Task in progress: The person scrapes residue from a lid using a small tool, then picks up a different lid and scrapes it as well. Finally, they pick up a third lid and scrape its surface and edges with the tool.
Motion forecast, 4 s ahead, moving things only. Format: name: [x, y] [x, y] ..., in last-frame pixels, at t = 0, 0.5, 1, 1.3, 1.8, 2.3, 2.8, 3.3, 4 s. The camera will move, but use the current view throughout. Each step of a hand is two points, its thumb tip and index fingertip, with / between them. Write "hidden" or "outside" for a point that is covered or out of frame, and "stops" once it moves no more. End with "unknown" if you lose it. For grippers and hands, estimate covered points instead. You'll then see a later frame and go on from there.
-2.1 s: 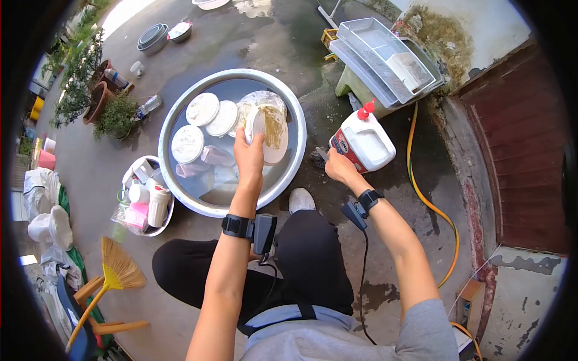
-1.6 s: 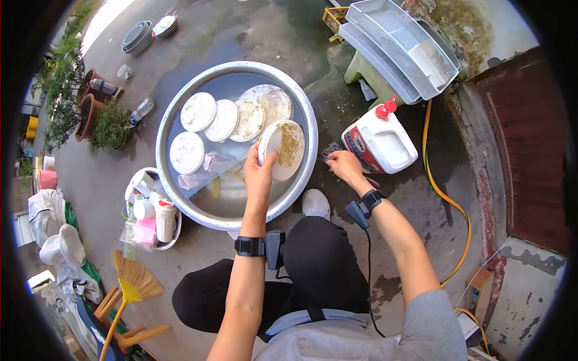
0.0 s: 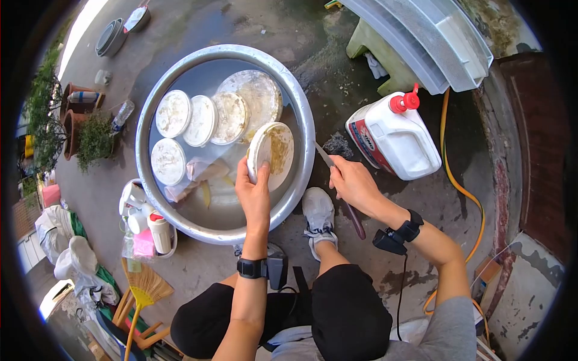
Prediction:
white round lid with brown residue: [271, 155] [270, 166] [313, 117] [317, 91] [306, 99] [294, 141] [305, 152] stops
small knife with dark red handle: [341, 190] [327, 161] [356, 139] [346, 124] [339, 135] [345, 147] [351, 168] stops
left hand: [266, 163]/[259, 154] [249, 174]/[246, 165] [239, 168]/[233, 164] [262, 129]/[270, 122] [267, 123]/[267, 122] [291, 159]/[284, 150] [302, 167]/[289, 159] [295, 163]/[287, 156] [296, 163]/[288, 157]
right hand: [334, 168]/[329, 162] [314, 152]/[309, 153] [336, 119]/[337, 122] [336, 99]/[337, 101] [333, 105]/[331, 109] [341, 148]/[342, 144] [337, 163]/[340, 159] [332, 160]/[343, 166] [334, 156]/[343, 163]

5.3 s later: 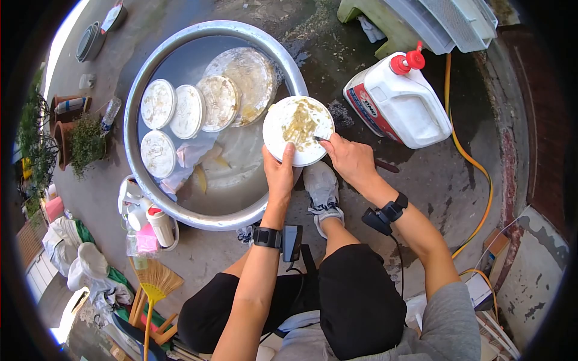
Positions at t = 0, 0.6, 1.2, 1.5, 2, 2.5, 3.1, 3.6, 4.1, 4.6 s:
small knife with dark red handle: [356, 154] [352, 139] [355, 157] [353, 150] [356, 155] [355, 138] [365, 146] [364, 144] [362, 148] [359, 157]
right hand: [324, 143]/[336, 146] [327, 129]/[340, 133] [322, 146]/[334, 148] [326, 139]/[340, 143] [323, 148]/[336, 149] [340, 129]/[339, 118] [337, 130]/[338, 123] [328, 129]/[338, 130] [328, 132]/[340, 133] [323, 142]/[334, 143]

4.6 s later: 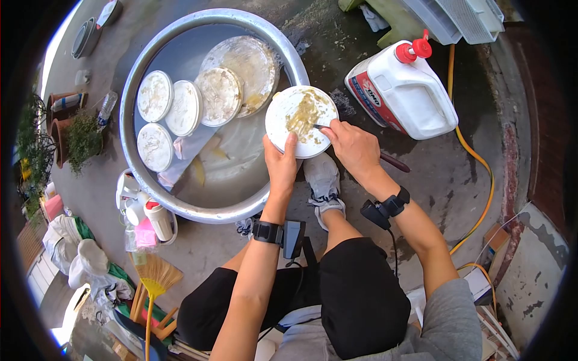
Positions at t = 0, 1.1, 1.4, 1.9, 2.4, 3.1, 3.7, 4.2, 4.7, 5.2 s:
small knife with dark red handle: [362, 147] [366, 145] [359, 150] [364, 145] [360, 156] [360, 154] [362, 149] [363, 144] [360, 133] [375, 132]
right hand: [325, 131]/[336, 132] [327, 130]/[337, 130] [319, 140]/[331, 138] [326, 130]/[337, 130] [324, 144]/[336, 143] [323, 143]/[335, 141] [324, 138]/[335, 136] [319, 138]/[331, 135] [314, 136]/[325, 130] [332, 122]/[342, 118]

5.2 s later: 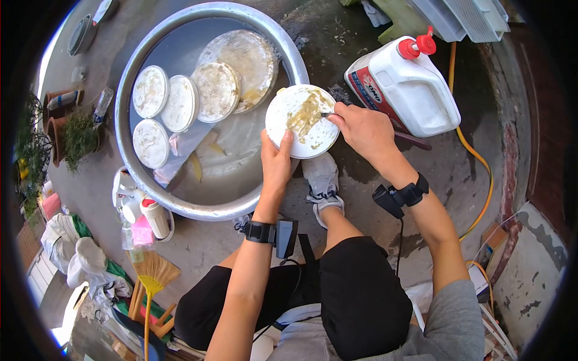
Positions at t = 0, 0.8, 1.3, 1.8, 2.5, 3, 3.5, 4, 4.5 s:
white round lid with brown residue: [303, 121] [304, 121] [305, 123] [306, 124] [306, 124] [307, 125] [308, 125] [303, 108] [307, 105]
small knife with dark red handle: [376, 129] [377, 126] [372, 123] [378, 126] [378, 131] [370, 132] [364, 135] [355, 137] [357, 129]
left hand: [288, 131]/[280, 125] [290, 131]/[282, 125] [292, 131]/[283, 125] [292, 131]/[284, 124] [291, 132]/[283, 124] [292, 132]/[284, 123] [293, 131]/[285, 123] [294, 129]/[288, 123] [299, 129]/[294, 127]
right hand: [332, 119]/[341, 114] [329, 120]/[339, 118] [320, 129]/[330, 123] [327, 126]/[340, 122] [328, 125]/[340, 121] [320, 133]/[330, 128] [315, 138]/[327, 135] [342, 128]/[334, 116] [341, 125]/[340, 100]

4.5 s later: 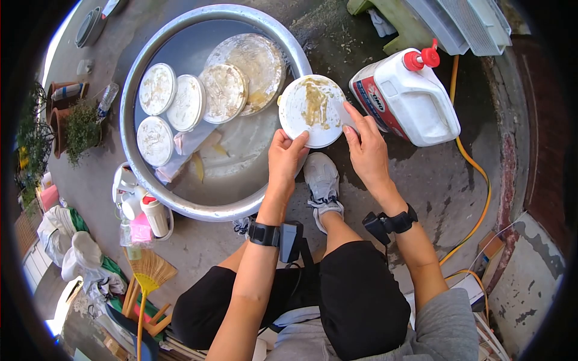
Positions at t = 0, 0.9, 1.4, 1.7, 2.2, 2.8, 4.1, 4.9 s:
white round lid with brown residue: [312, 111] [314, 111] [313, 111] [310, 110] [301, 105] [307, 106] stops
small knife with dark red handle: [360, 136] [359, 136] [366, 117] [367, 135] [353, 157] [354, 156] [351, 155] [348, 144]
left hand: [305, 133]/[299, 131] [305, 132]/[299, 131] [306, 133]/[300, 132] [305, 133]/[299, 131] [303, 130]/[296, 122] stops
right hand: [346, 132]/[345, 107] [342, 124]/[341, 108] [344, 108]/[340, 85] [352, 132]/[339, 103] [332, 150]/[326, 128] [333, 148]/[322, 124] [331, 148]/[323, 124] [330, 139]/[321, 115]

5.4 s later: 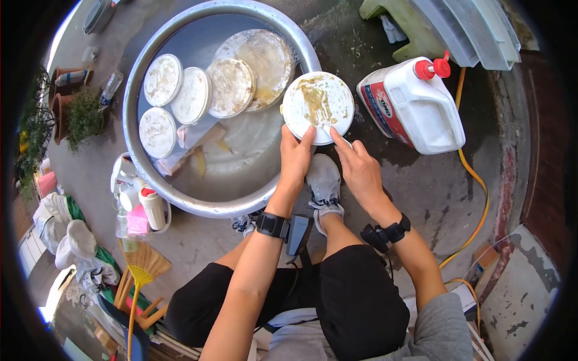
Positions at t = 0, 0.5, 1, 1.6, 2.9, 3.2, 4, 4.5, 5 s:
small knife with dark red handle: [359, 161] [350, 150] [349, 145] [366, 152] [370, 145] [369, 143] [360, 144] [349, 145] [349, 125]
right hand: [338, 153]/[331, 131] [335, 145]/[333, 123] [334, 142]/[331, 119] [347, 142]/[341, 122] [346, 133]/[339, 114] [348, 132]/[341, 114] [334, 127]/[329, 110] [331, 130]/[328, 114] [332, 110]/[330, 94]

